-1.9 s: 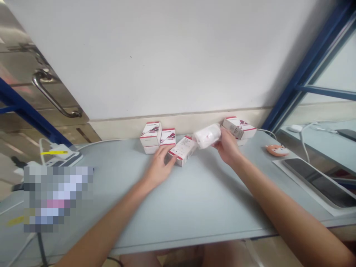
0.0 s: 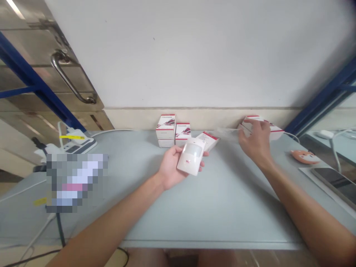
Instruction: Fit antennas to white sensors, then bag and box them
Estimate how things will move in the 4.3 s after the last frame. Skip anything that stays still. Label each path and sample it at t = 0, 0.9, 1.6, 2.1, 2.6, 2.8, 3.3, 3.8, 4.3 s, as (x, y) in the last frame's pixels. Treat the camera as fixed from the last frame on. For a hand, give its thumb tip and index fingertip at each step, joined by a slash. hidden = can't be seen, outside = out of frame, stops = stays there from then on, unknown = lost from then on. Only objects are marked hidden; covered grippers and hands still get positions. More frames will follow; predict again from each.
white motion sensor: (191, 157) (196, 161) (206, 177) (204, 174) (202, 171) (198, 168) (191, 159) (194, 160) (191, 157)
clear plastic bag: (229, 135) (239, 137) (239, 137) (239, 137) (239, 137) (239, 137) (239, 137) (233, 134) (215, 137)
left hand: (185, 150)/(200, 146) (190, 157)/(203, 150) (201, 167)/(213, 170) (198, 167)/(212, 161) (197, 164)/(208, 154) (195, 159)/(205, 155) (186, 150)/(197, 148) (190, 148)/(203, 149) (186, 145)/(200, 147)
right hand: (240, 132)/(243, 121) (210, 141)/(211, 152) (270, 110)/(267, 115) (266, 111)/(268, 115) unknown

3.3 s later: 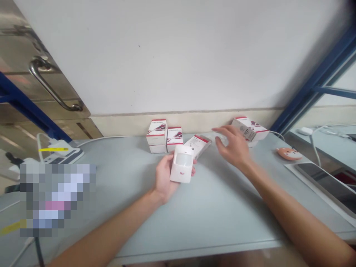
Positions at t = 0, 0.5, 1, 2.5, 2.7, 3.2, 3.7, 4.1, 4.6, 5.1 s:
white motion sensor: (182, 164) (185, 165) (182, 163) (186, 165) (188, 168) (187, 167) (188, 162) (196, 162) (200, 160) (202, 161)
clear plastic bag: (221, 138) (222, 136) (204, 142) (204, 146) (204, 146) (201, 148) (194, 136) (203, 146) (203, 149) (206, 154)
left hand: (177, 155)/(188, 153) (180, 154)/(194, 154) (177, 151)/(190, 152) (182, 151)/(186, 147) (185, 152)/(189, 147) (185, 152)/(186, 150) (182, 150)/(182, 153) (197, 164)/(191, 156) (199, 170)/(200, 164) (200, 171)/(202, 163)
right hand: (217, 140)/(213, 130) (222, 147)/(224, 127) (214, 145)/(210, 127) (218, 147)/(204, 137) (218, 146)/(207, 134) (215, 145)/(208, 132) (200, 151)/(193, 159) (205, 162)/(198, 158) (210, 167)/(200, 156) (210, 172)/(205, 163)

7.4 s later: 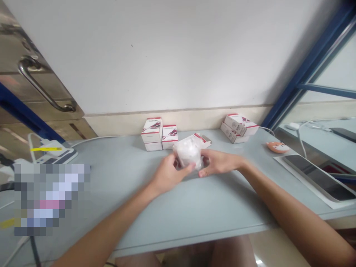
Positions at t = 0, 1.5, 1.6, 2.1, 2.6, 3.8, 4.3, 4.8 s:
white motion sensor: (188, 154) (176, 144) (176, 146) (186, 140) (182, 147) (180, 148) (182, 145) (176, 152)
clear plastic bag: (188, 154) (176, 144) (176, 146) (184, 140) (182, 147) (179, 149) (181, 145) (176, 153)
left hand: (194, 163)/(188, 157) (172, 140)/(174, 137) (175, 143)/(175, 137) (185, 158)/(173, 133) (180, 154)/(170, 151) (171, 140)/(181, 153) (177, 150)/(179, 149) (168, 139)/(170, 156)
right hand: (197, 178)/(192, 164) (196, 139)/(191, 133) (191, 144)/(185, 144) (197, 148)/(201, 145) (195, 142)/(199, 149) (198, 143)/(200, 150) (198, 136)/(202, 148) (188, 157)/(190, 159)

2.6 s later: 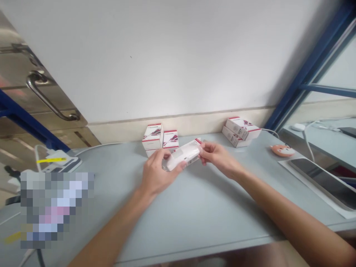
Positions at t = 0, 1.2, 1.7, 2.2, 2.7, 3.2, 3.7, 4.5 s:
white and red sensor box: (193, 154) (193, 154) (193, 154) (193, 154) (193, 154) (196, 155) (187, 152) (186, 149)
white motion sensor: (183, 155) (181, 156) (183, 153) (176, 160) (183, 155) (208, 139) (204, 137) (203, 138)
clear plastic bag: (183, 155) (180, 157) (182, 153) (176, 161) (183, 156) (208, 138) (204, 136) (203, 137)
left hand: (181, 162)/(171, 159) (172, 149)/(182, 161) (178, 159)/(180, 157) (168, 146)/(171, 163) (181, 128)/(181, 145) (192, 164)/(190, 149) (188, 164)/(187, 147) (186, 161)/(187, 146)
right hand: (196, 150)/(200, 156) (199, 151)/(201, 157) (199, 143)/(204, 155) (189, 165)/(191, 167) (189, 171)/(186, 148) (208, 145)/(209, 135) (204, 147)/(205, 137) (206, 141)/(206, 130)

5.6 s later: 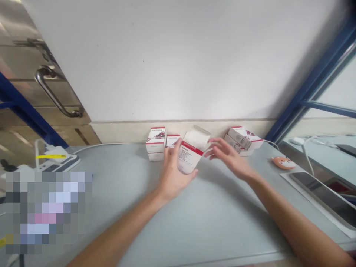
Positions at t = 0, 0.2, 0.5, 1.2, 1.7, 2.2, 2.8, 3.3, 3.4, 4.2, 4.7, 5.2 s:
white and red sensor box: (190, 154) (196, 164) (197, 171) (185, 158) (175, 140) (174, 139) stops
white and red sensor box: (245, 137) (245, 137) (245, 137) (245, 137) (245, 137) (245, 137) (245, 137) (236, 135) (218, 135) (202, 166) (194, 165) (190, 151)
left hand: (194, 170)/(181, 140) (203, 183)/(189, 150) (202, 177)/(191, 159) (180, 150)/(171, 141) (155, 143)/(153, 137) (153, 146)/(153, 138) (155, 149)/(151, 137) (173, 157)/(178, 150) (180, 158)/(181, 151) (204, 183)/(197, 159) (196, 173)/(195, 153) (186, 161)/(188, 142)
right hand: (215, 146)/(209, 144) (205, 151)/(200, 143) (209, 158)/(204, 154) (193, 169)/(197, 146) (178, 153)/(170, 147) (179, 149)/(178, 136) (199, 139)/(198, 125) (236, 134)/(239, 132) (228, 133)/(219, 136) (217, 148)/(209, 144) (213, 160)/(200, 157) (206, 166)/(197, 163)

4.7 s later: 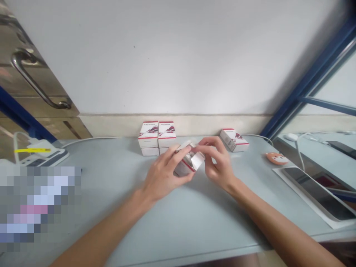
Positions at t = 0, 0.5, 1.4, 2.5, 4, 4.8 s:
white and red sensor box: (187, 160) (184, 147) (182, 146) (188, 149) (210, 120) (193, 138)
white motion sensor: hidden hidden hidden hidden (243, 129) (194, 165)
clear plastic bag: hidden hidden hidden hidden (243, 129) (198, 149)
left hand: (189, 168)/(189, 148) (179, 156)/(181, 137) (177, 157)/(182, 136) (180, 159)/(185, 142) (210, 130)/(210, 109) (196, 164)/(200, 166)
right hand: (207, 156)/(193, 153) (199, 162)/(190, 158) (202, 155)/(200, 154) (209, 145)/(208, 143) (260, 124)/(247, 123) (211, 139)/(209, 141)

